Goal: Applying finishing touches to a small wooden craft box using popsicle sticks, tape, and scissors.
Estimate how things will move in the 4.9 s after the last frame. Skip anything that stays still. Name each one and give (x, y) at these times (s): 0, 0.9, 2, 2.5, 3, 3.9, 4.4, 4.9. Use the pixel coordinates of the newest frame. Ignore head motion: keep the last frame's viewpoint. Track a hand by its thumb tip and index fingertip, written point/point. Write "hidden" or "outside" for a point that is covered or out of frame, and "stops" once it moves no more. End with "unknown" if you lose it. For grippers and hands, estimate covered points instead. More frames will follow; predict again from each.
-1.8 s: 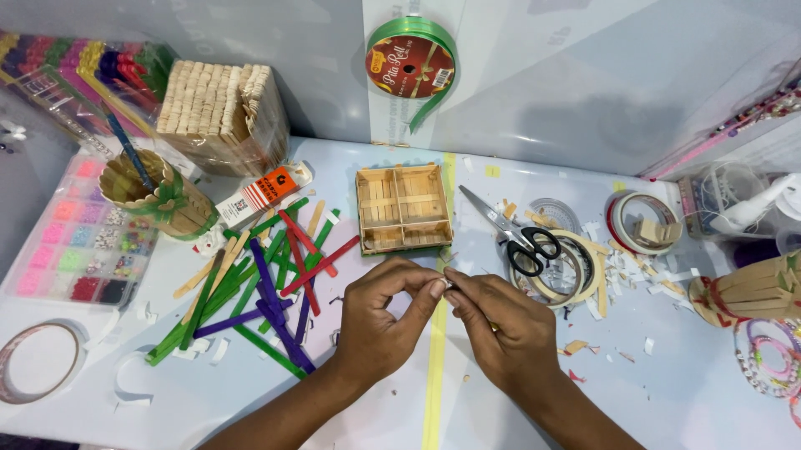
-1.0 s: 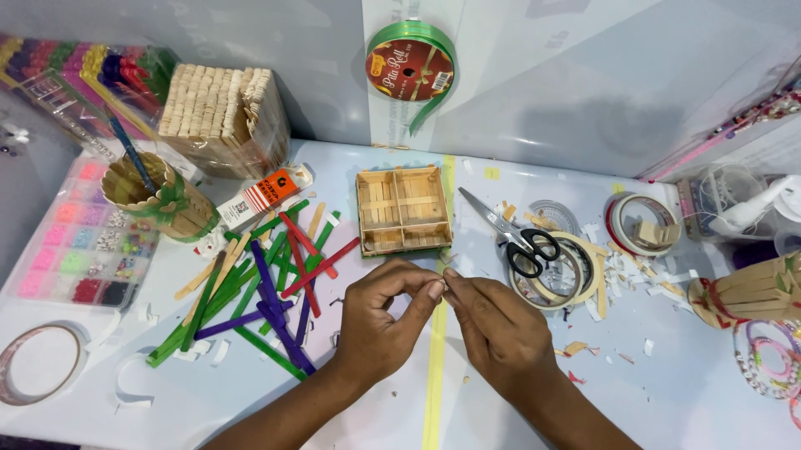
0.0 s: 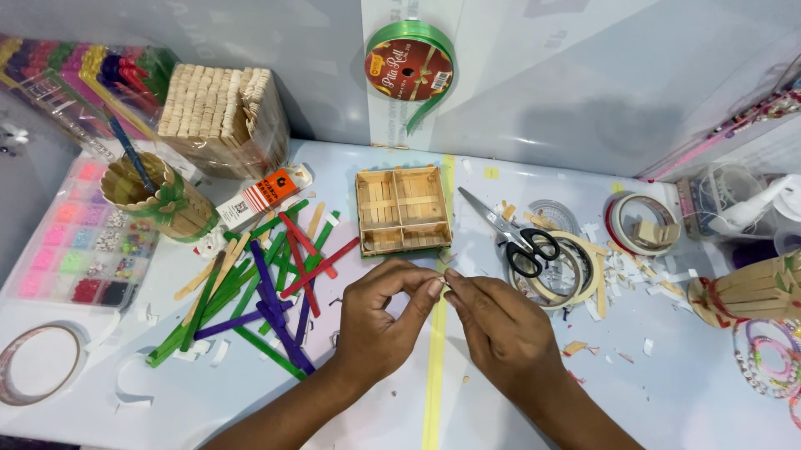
small red heart decoration: (443, 283) (443, 283) (452, 290) (453, 296) (451, 294) (432, 270) (414, 250) (446, 277)
left hand: (439, 284)/(443, 279) (439, 283)/(443, 276) (449, 299)/(457, 284) (453, 306)/(459, 282) (454, 304)/(455, 284) (425, 274)/(431, 268) (404, 256)/(409, 247) (440, 282)/(444, 275)
right hand: (452, 297)/(450, 276) (450, 294)/(452, 276) (460, 294)/(464, 292) (460, 295)/(464, 319) (458, 295)/(455, 295) (470, 277)/(473, 300) (448, 292)/(449, 276) (455, 286)/(452, 280)

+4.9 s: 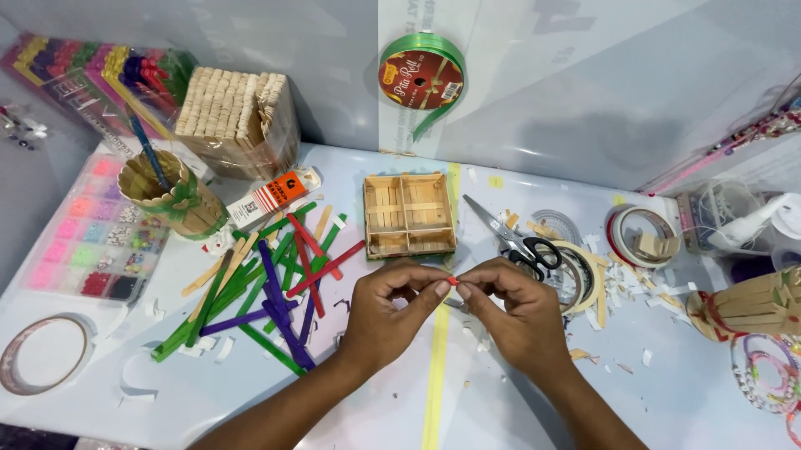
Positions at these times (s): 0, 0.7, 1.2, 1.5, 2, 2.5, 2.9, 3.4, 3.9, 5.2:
wooden popsicle-stick box with green trim: (409, 216) (409, 216) (410, 214) (410, 214) (416, 205) (412, 198) (413, 200) (410, 196) stops
small red heart decoration: (452, 281) (466, 267) (461, 266) (454, 261) (436, 208) (429, 197) (427, 197) stops
left hand: (446, 285)/(450, 279) (382, 229)/(391, 219) (420, 258)/(422, 239) (411, 258)/(413, 249) (414, 211)/(412, 223) (408, 196)/(407, 216) (409, 189)/(398, 215) (407, 188)/(402, 212) (408, 186)/(404, 210) (413, 188)/(413, 205)
right hand: (461, 290)/(458, 284) (478, 274)/(475, 276) (473, 274)/(469, 270) (470, 264)/(465, 259) (450, 204)/(448, 206) (443, 194)/(444, 201) (439, 195)/(440, 199) (439, 195)/(438, 200) (438, 192)/(436, 198) (434, 186)/(443, 194)

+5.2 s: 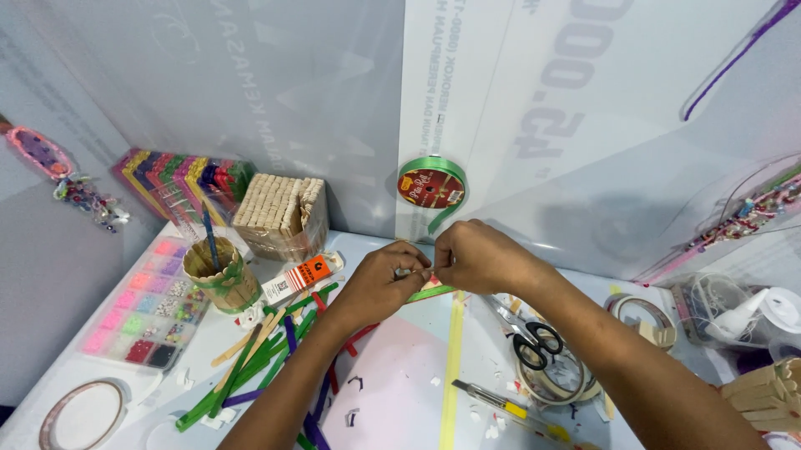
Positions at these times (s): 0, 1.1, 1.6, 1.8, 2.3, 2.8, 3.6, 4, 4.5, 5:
left hand: (423, 274)/(423, 289) (422, 274)/(423, 290) (422, 277)/(424, 287) (422, 278)/(425, 288) (425, 277)/(425, 285) (421, 275)/(423, 282) (422, 276)/(424, 284) (425, 279)/(423, 288) (356, 215)/(384, 219) (346, 225)/(356, 221)
right hand: (441, 273)/(449, 280) (440, 273)/(446, 279) (443, 275)/(448, 280) (443, 274)/(450, 281) (442, 271)/(457, 278) (451, 272)/(441, 266) (441, 276)/(436, 269) (438, 281)/(434, 276) (453, 284)/(459, 288) (471, 287)/(472, 292)

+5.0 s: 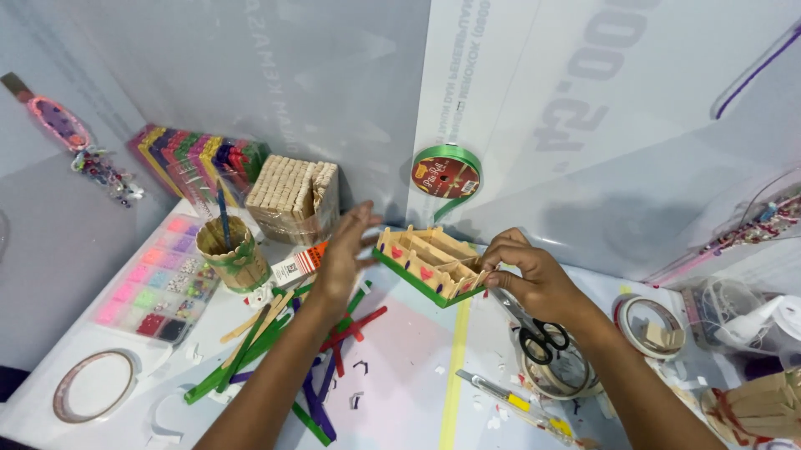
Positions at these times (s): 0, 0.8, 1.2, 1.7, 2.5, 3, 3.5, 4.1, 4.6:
wooden popsicle-stick box with green trim: (429, 264) (426, 262) (426, 266) (419, 258) (422, 261) (414, 253) (445, 274) (452, 317) (413, 296)
left hand: (362, 208)/(370, 206) (400, 256)/(381, 248) (387, 258)/(399, 266) (392, 255)/(383, 246) (392, 268)/(379, 238) (404, 264)/(355, 236) (381, 257)/(390, 263) (411, 281)/(407, 280) (368, 258)/(370, 252)
right hand: (483, 277)/(483, 283) (465, 281)/(463, 282) (461, 274)/(450, 270) (454, 276)/(452, 279) (449, 290)/(452, 294) (436, 301)/(477, 241) (462, 258)/(448, 261) (455, 259)/(440, 267) (465, 323)/(456, 319)

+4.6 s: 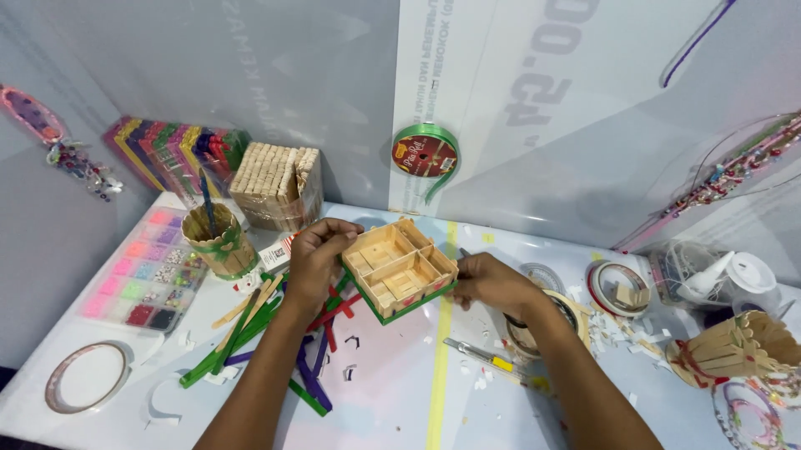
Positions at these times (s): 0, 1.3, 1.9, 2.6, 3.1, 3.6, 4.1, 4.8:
wooden popsicle-stick box with green trim: (398, 269) (359, 268) (390, 275) (393, 278) (402, 258) (418, 248) stops
left hand: (353, 234)/(354, 229) (333, 228)/(344, 222) (348, 238)/(358, 234) (355, 238)/(368, 234) (355, 224)/(362, 213) (396, 285)/(393, 278) (389, 287)/(389, 283) (393, 294)/(393, 279)
right hand: (448, 292)/(440, 289) (460, 306)/(445, 298) (402, 291)/(396, 279) (407, 299)/(413, 300) (419, 287)/(423, 283) (420, 281)/(423, 276) (416, 285)/(420, 283) (433, 286)/(432, 272)

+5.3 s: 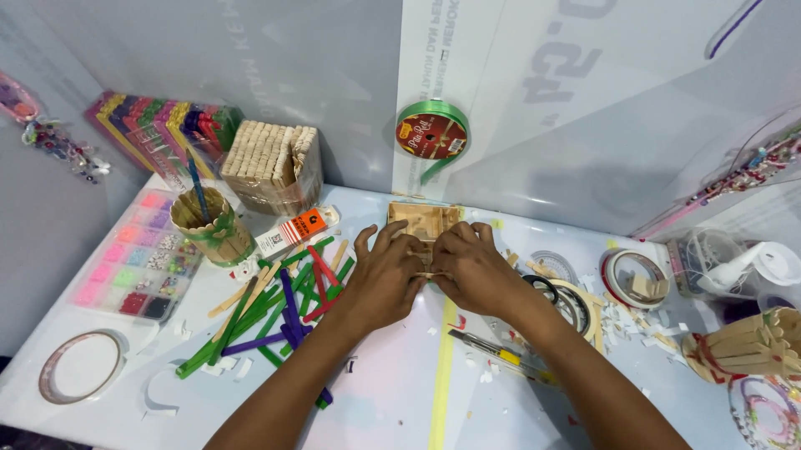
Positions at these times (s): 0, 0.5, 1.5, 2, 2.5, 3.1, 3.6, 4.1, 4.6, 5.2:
left hand: (422, 281)/(418, 275) (417, 277)/(413, 274) (319, 213)/(324, 228) (321, 215)/(331, 224) (309, 209)/(324, 222) outside/(18, 54) (171, 152)/(179, 101) (172, 137)/(183, 107) (162, 152)/(178, 122) (145, 130)/(165, 112)
right hand: (438, 275)/(441, 278) (450, 274)/(452, 266) (297, 355)/(310, 345) (302, 335)/(302, 319) (302, 338)/(306, 321) (296, 344)/(294, 318) (302, 341)/(304, 316) (300, 340)/(301, 315) (285, 313)/(276, 294) (187, 132)/(180, 133)

